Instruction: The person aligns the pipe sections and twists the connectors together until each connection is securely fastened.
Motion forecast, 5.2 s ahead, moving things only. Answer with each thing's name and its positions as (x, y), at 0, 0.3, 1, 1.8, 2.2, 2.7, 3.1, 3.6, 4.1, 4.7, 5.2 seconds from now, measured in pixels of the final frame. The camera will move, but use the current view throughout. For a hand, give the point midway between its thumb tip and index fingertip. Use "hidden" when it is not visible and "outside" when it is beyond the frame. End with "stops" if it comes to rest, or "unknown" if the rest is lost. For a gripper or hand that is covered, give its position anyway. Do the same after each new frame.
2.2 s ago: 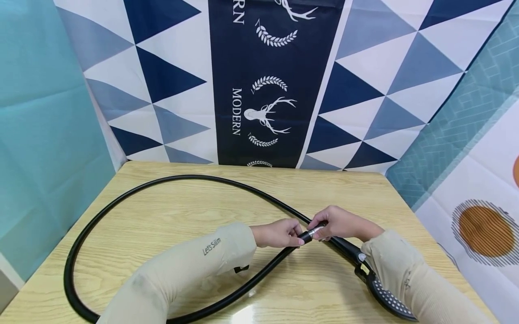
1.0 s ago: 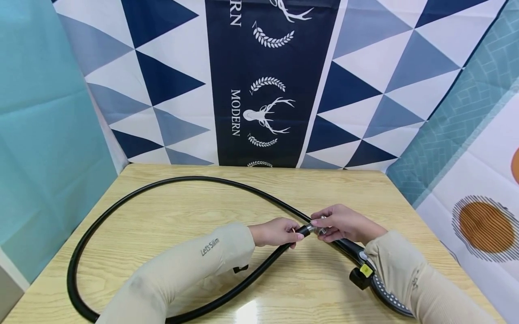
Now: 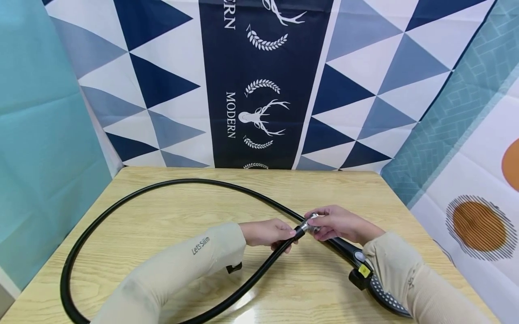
silver metal pipe connector: (312, 224) (312, 225) (315, 224) (310, 227) (307, 229) (307, 230) (306, 234) (304, 233) (305, 233) (309, 230) (312, 226)
right hand: (315, 220) (315, 220) (313, 224) (310, 225) (307, 228) (307, 229) (305, 232) (304, 231) (304, 231) (307, 229) (311, 225)

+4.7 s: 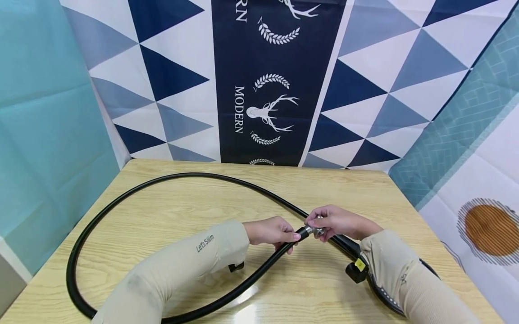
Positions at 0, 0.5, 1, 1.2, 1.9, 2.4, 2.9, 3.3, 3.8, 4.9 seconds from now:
right hand: (315, 227) (319, 222) (319, 227) (319, 226) (320, 227) (324, 228) (326, 227) (324, 228) stops

